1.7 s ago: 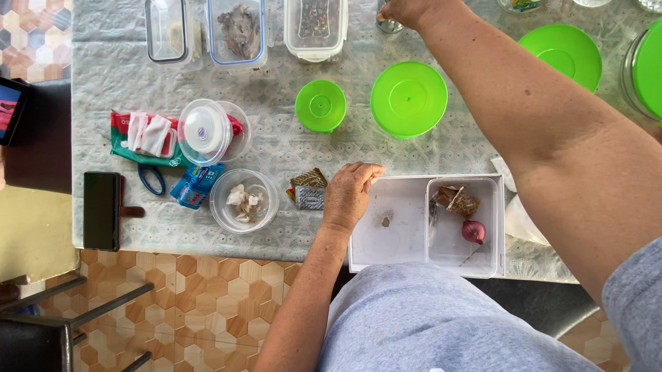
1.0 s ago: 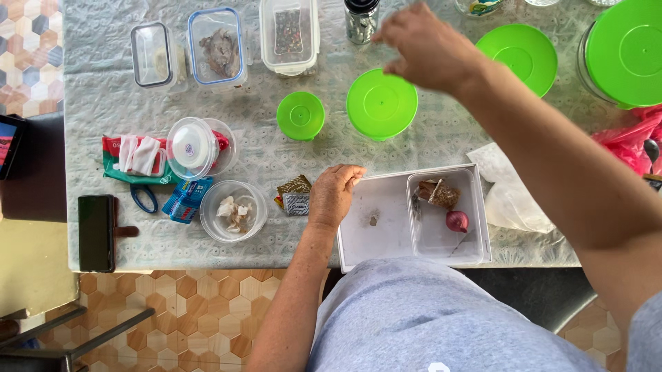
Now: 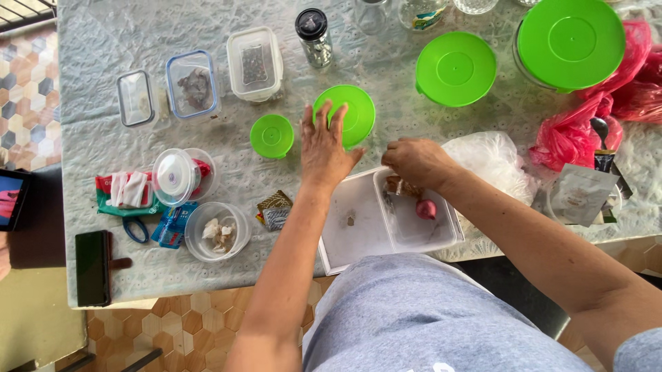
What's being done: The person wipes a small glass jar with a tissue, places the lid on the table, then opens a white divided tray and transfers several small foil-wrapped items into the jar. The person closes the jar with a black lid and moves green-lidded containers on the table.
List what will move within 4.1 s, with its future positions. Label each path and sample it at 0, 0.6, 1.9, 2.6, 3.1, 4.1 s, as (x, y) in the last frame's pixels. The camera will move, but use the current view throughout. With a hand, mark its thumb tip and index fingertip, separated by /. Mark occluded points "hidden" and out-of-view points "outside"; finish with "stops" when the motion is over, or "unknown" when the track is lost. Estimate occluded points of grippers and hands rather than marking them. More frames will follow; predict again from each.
white divided tray: (387, 215) (378, 204) stops
medium-small bowl with green lid: (344, 116) (335, 102) (335, 123) stops
medium-large round green lid: (456, 68) (456, 68) (456, 68) (456, 69) (452, 74) (436, 92)
clear glass bowl: hidden hidden hidden (457, 73) (454, 74) (439, 93)
left hand: (363, 153)/(343, 106) (353, 118)/(336, 80) (367, 158)/(343, 104) (424, 75)/(403, 66) (429, 85)/(415, 71) (411, 106)/(403, 114)
right hand: (393, 169)/(389, 167) (386, 126)/(377, 120) (366, 127)/(367, 104) (460, 59)/(490, 14) (452, 70)/(472, 32) (471, 88)/(475, 91)

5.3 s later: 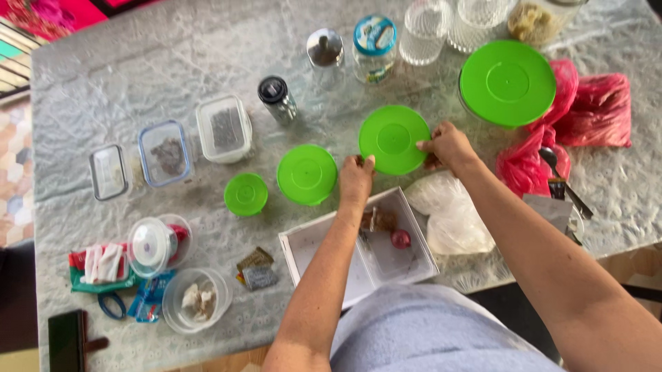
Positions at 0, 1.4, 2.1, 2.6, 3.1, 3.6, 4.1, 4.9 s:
left hand: (371, 157)/(362, 159) (380, 112)/(374, 110) (381, 108)/(373, 103) (384, 106)/(376, 99) (391, 104)/(384, 98) (395, 111)/(386, 98) (369, 143)/(362, 150) (370, 143)/(359, 145)
right hand: (418, 141)/(432, 137) (418, 129)/(421, 125) (417, 128)/(433, 134) (417, 127)/(434, 131) (409, 119)/(424, 105) (410, 125)/(418, 100) (379, 174)/(391, 112) (374, 168)/(388, 128)

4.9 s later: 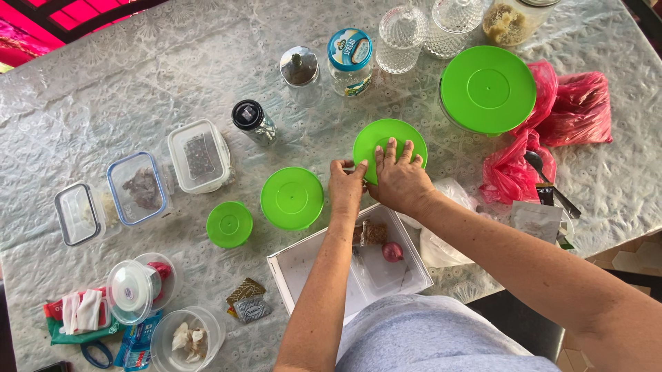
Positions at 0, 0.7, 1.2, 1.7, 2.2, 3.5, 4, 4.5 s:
medium-large round green lid: (390, 152) (400, 144) (401, 143) (397, 125) (417, 124) (457, 119) (467, 112) hidden
clear glass bowl: (390, 156) (395, 158) (396, 156) (389, 148) (385, 154) (382, 146) (382, 139) (386, 138)
left hand: (364, 162)/(353, 164) (367, 148)/(371, 144) (366, 145)/(371, 137) (363, 142)/(364, 134) (353, 149)/(352, 139) (392, 154)/(391, 132) (398, 155)/(402, 135) (393, 160)/(398, 149)
right hand: (371, 187)/(381, 146) (381, 169)/(398, 154) (381, 160)/(397, 160) (388, 140)/(402, 145) (421, 111)/(430, 116) (480, 95)/(481, 85) (505, 90)/(500, 88) unknown

